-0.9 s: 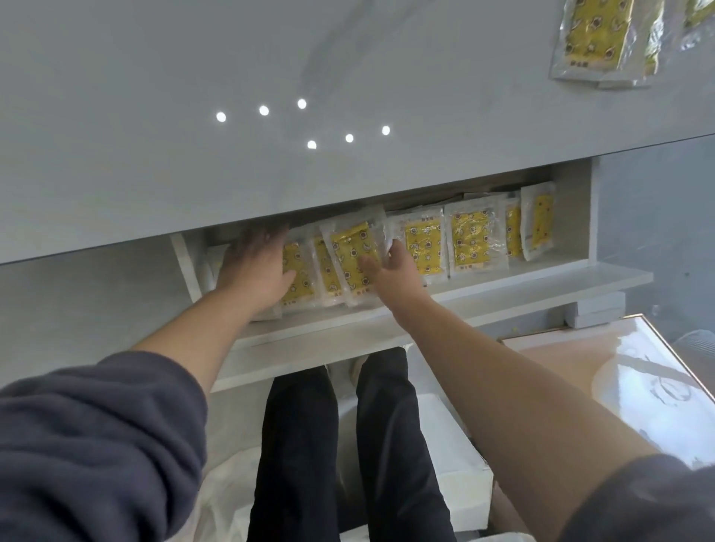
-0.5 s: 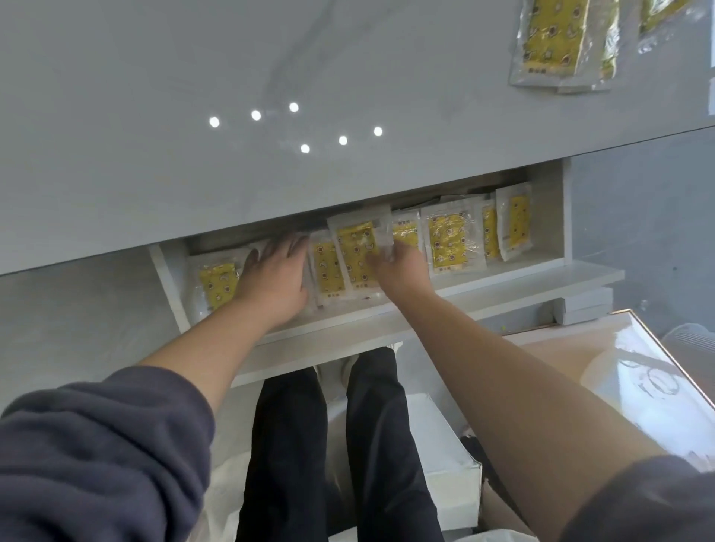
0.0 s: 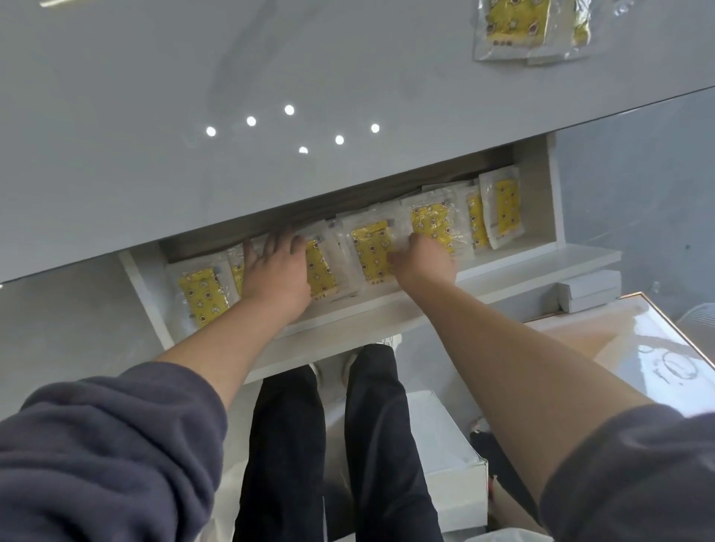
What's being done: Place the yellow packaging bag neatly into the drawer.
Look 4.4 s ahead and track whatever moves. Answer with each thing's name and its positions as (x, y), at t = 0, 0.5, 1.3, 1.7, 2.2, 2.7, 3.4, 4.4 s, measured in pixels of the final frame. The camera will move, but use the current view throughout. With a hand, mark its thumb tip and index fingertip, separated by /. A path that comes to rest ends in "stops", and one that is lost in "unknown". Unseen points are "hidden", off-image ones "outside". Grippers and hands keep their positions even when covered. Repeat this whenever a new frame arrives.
bunch of yellow packets: (536, 22) (536, 22) (541, 35) (516, 201) (452, 219) (461, 220) (495, 211) (490, 211)
yellow packet in clear wrapper: (374, 250) (506, 209) stops
left hand: (294, 279)/(298, 231) (445, 130)/(447, 123) (548, 58)/(507, 56) (521, 204)/(508, 189) (433, 218)/(403, 225) (438, 229)/(409, 210) (458, 229)/(460, 182) (441, 251)/(446, 204)
right hand: (399, 251)/(406, 249) (561, 132)/(554, 122) (601, 48)/(592, 46) (545, 227)/(530, 220) (506, 216)/(516, 233) (495, 206)/(510, 187) (538, 187)/(522, 165) (505, 246)/(486, 206)

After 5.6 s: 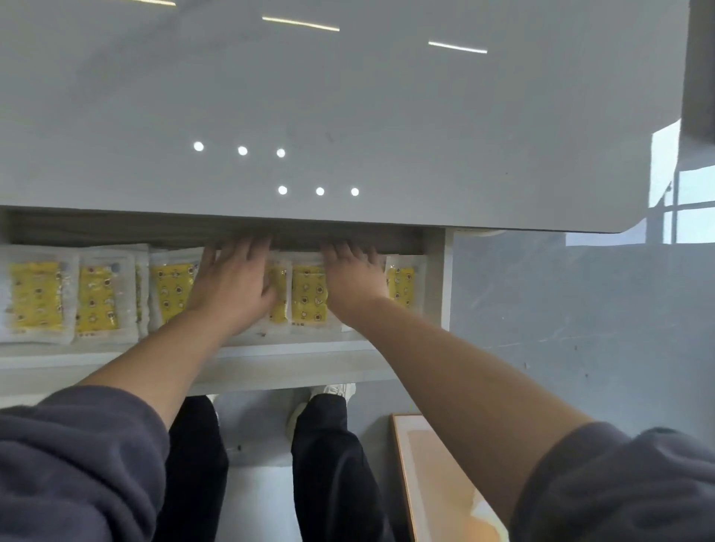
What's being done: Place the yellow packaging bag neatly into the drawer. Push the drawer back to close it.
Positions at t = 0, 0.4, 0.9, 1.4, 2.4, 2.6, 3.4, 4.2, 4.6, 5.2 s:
white drawer: (207, 318) (207, 318) (207, 318) (207, 318) (195, 267) (175, 256) (169, 238) (172, 230) (173, 225) (168, 224)
bunch of yellow packets: (352, 293) (295, 279) (295, 279) (295, 279) (295, 279) hidden hidden hidden hidden hidden
left hand: (275, 280)/(266, 233) (214, 281)/(208, 241) (87, 265)/(82, 245) (94, 291)/(95, 241) (70, 287)/(135, 281) (86, 254)/(158, 212) (140, 256)/(125, 149) (132, 238)/(138, 132) (128, 233)/(138, 133) (133, 230)/(140, 132)
right hand: (342, 282)/(327, 236) (282, 272)/(265, 237) (172, 266)/(153, 221) (164, 283)/(147, 231) (295, 327)/(268, 293) (273, 290)/(216, 215) (274, 262)/(238, 170) (276, 248)/(246, 152) (273, 237)/(248, 151) (276, 236)/(248, 150)

